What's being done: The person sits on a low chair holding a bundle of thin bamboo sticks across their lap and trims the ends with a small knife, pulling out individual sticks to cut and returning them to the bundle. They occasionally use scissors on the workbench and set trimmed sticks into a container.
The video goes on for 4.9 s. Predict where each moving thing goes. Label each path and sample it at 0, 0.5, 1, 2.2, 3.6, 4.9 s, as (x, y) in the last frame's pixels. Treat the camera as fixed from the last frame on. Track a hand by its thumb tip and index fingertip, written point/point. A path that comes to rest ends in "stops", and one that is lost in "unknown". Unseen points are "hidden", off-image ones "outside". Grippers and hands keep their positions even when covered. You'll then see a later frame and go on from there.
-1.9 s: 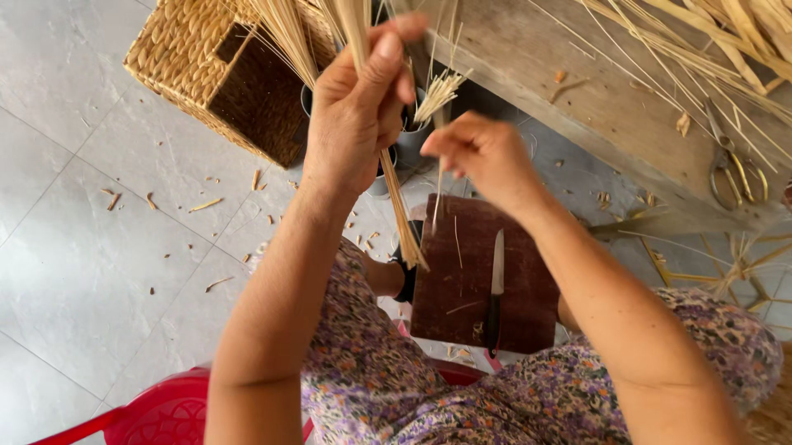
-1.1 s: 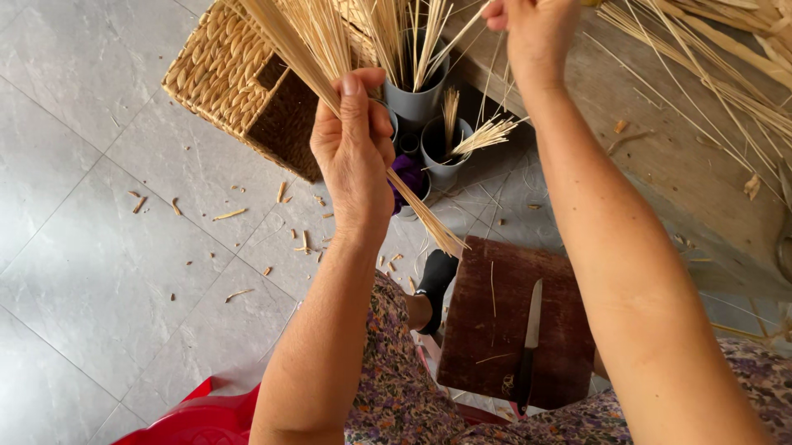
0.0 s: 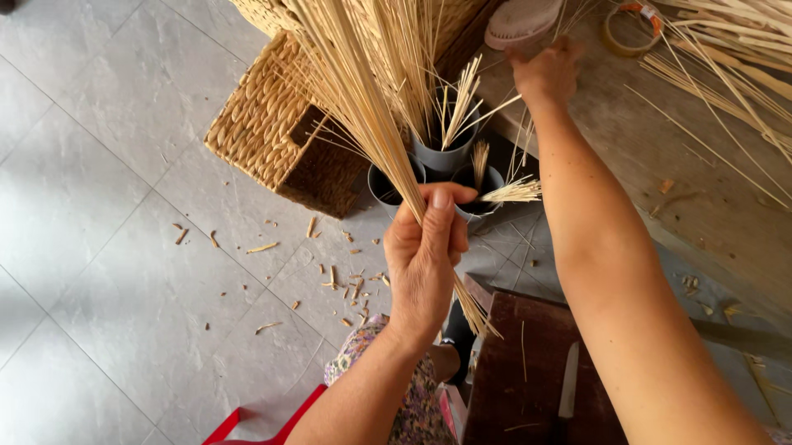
bundle of thin bamboo sticks: (377, 130) (372, 123) (394, 127) (648, 264) (582, 276) (606, 307)
few long thin bamboo strips: (537, 93) (547, 79) (588, 62) (719, 263) hidden hidden
left hand: (441, 195)/(468, 198) (435, 192)/(465, 198) (441, 181)/(468, 185) (664, 301)/(679, 283) (635, 335)/(654, 329) (679, 367)/(675, 343)
right hand: (503, 44)/(567, 27) (551, 55)/(564, 45) (581, 70)/(594, 72) (700, 318)/(665, 314) (557, 333)/(560, 318) (546, 324)/(551, 294)

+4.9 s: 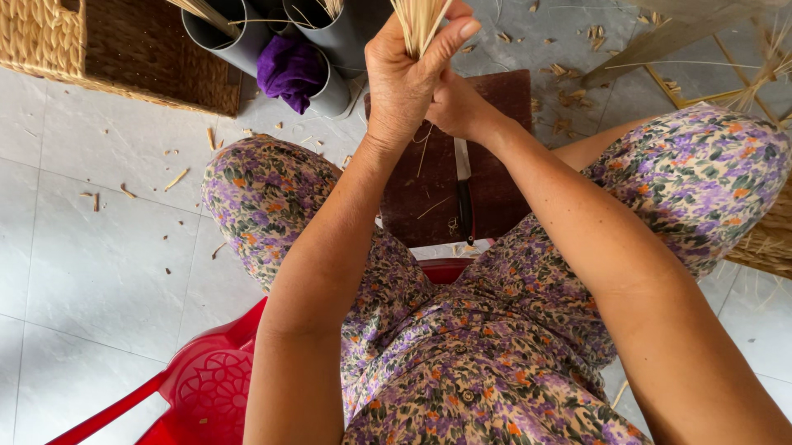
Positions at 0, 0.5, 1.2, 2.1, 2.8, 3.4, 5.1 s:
bundle of thin bamboo sticks: (418, 31) (412, 34) (418, 33) (396, 1) (401, 6) (411, 26) outside
left hand: (466, 32)/(461, 13) (452, 21)/(447, 28) (468, 24)/(456, 43) (426, 9)/outside (452, 20)/(454, 3) (464, 26)/(463, 19) outside/(220, 3)
right hand: (398, 99)/(397, 70) (398, 90)/(397, 87) (387, 96)/(391, 53) (415, 100)/(407, 94) (389, 90)/(396, 64) (386, 81)/(396, 49) outside

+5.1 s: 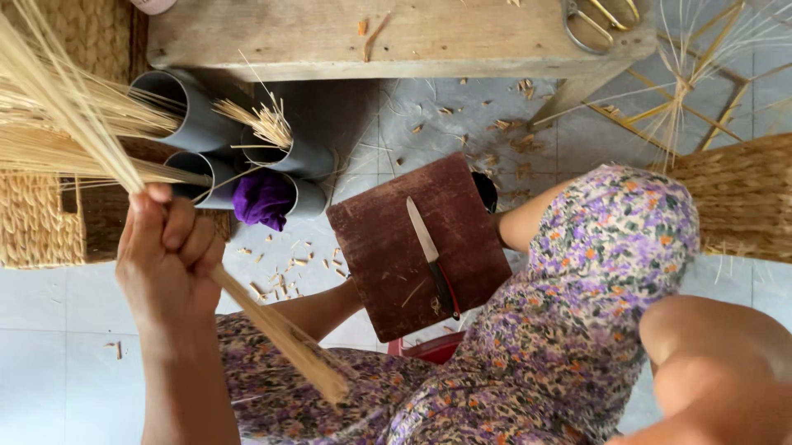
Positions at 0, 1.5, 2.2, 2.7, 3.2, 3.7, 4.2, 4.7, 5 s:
bundle of thin bamboo sticks: (134, 188) (331, 54) (380, 76) (363, 110) (256, 61) (192, 22) (187, 22) (193, 35) (208, 33)
metal scissors with brass-colored handles: (592, 12) outside outside outside outside outside outside stops
left hand: (131, 198)/(161, 202) (330, 81)/(342, 97) (357, 110)/(354, 108) (363, 121)/(355, 122) (263, 83)/(281, 99) (202, 43)/(244, 64) (196, 42)/(233, 55) (205, 32)/(241, 33) (224, 20)/(255, 23)
right hand: outside (581, 61)/outside (521, 111)/(531, 17) (524, 109)/(528, 43) (522, 65)/(538, 27) (485, 45)/(483, 12) outside outside (467, 3)/(459, 21)

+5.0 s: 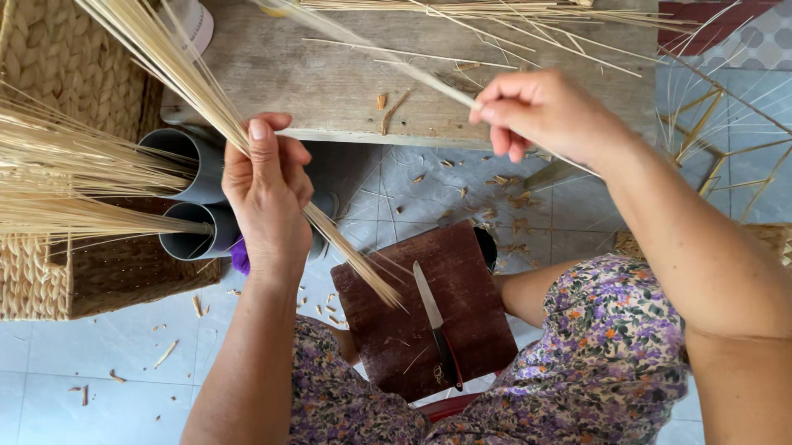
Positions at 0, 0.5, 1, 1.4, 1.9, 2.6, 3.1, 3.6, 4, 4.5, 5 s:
bundle of thin bamboo sticks: (238, 136) (352, 142) (231, 197) (193, 203) (261, 179) (229, 232) (268, 209) (308, 207) (335, 206) (336, 174) (334, 187)
few thin bamboo offcuts: (408, 69) (403, 140) (320, 202) (272, 200) (294, 174) (262, 210) hidden hidden hidden hidden hidden
left hand: (256, 125)/(285, 125) (370, 161)/(381, 157) (242, 190)/(267, 197) (228, 196)/(259, 198) (306, 188)/(336, 188) (289, 236)/(314, 225) (330, 236)/(351, 225) (362, 232)/(371, 222) (382, 218)/(384, 218) (382, 199)/(381, 198) (373, 206)/(384, 211)
right hand: (488, 108)/(479, 121) (467, 119)/(447, 144) (351, 241)/(318, 190) (339, 240)/(336, 241) (351, 234)/(353, 238) (355, 255)/(353, 249) (369, 251)/(366, 242) (379, 252)/(380, 243) (387, 282)/(380, 256) (375, 251)/(375, 240) (373, 255)/(377, 240)

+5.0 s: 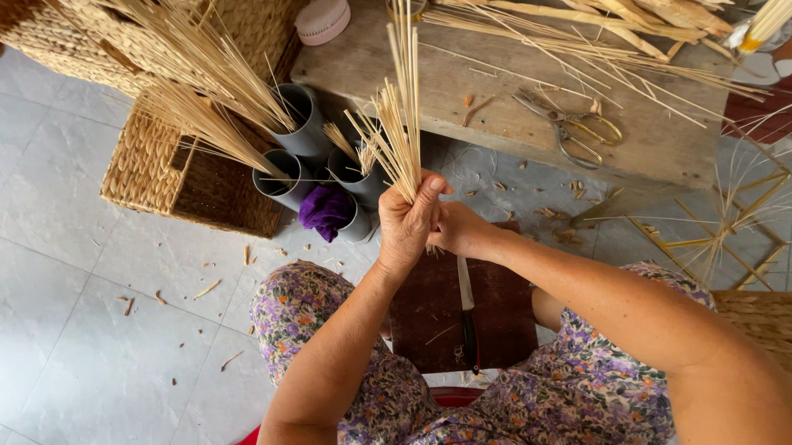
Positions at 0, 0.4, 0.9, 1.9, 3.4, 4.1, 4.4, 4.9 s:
bundle of thin bamboo sticks: (406, 167) (419, 191) (424, 200) (417, 171) (270, 424) (298, 345) (310, 326) (308, 326)
small black-handled knife: (468, 309) (468, 309) (468, 309) (468, 309) (471, 292) (500, 249) (640, 160) (664, 146)
left hand: (440, 181)/(446, 190) (454, 191)/(455, 191) (465, 198)/(461, 196) (435, 188)/(446, 180) (273, 396)/(293, 424) (301, 327)/(317, 352) (311, 316)/(325, 344) (307, 321)/(319, 350)
right hand: (419, 240)/(425, 230) (418, 247)/(419, 228) (403, 244)/(406, 227) (403, 238)/(401, 225) (472, 310)/(474, 283) (497, 256)/(497, 244) (631, 179)/(641, 156) (672, 160)/(662, 133)

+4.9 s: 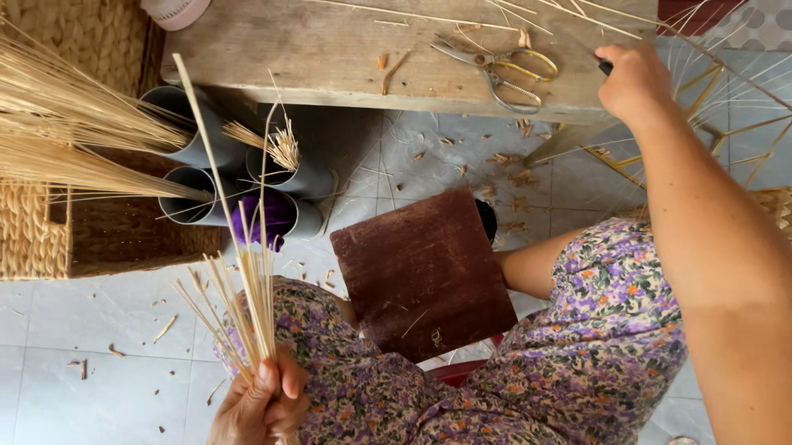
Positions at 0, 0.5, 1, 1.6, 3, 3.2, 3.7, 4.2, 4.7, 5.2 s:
bundle of thin bamboo sticks: (266, 368) (276, 366) (285, 364) (299, 359) (325, 360) (344, 372) (451, 393) (467, 384) (312, 334) (316, 250)
small black-handled knife: (603, 63) (588, 46) stops
metal scissors with brass-colored handles: (491, 64) (491, 64) (494, 62) (492, 133) (485, 270) (511, 231) (474, 304) (577, 224) (506, 121) (503, 37)
left hand: (263, 364)/(286, 390) (276, 357)/(299, 381) (281, 355)/(312, 371) (295, 345)/(331, 363) (332, 350)/(352, 378) (360, 356)/(377, 379) (475, 396)/(484, 381) outside (325, 379)/(345, 352) (340, 373)/(365, 355)
right hand: (613, 78)/(599, 49) (542, 68)/(532, 39) (514, 82)/(513, 50) (496, 162)/(472, 123) (481, 305)/(464, 260) (504, 283)/(494, 245) (475, 372)/(450, 307) (548, 274)/(538, 236) (504, 152)/(513, 115) (521, 45)/(508, 10)

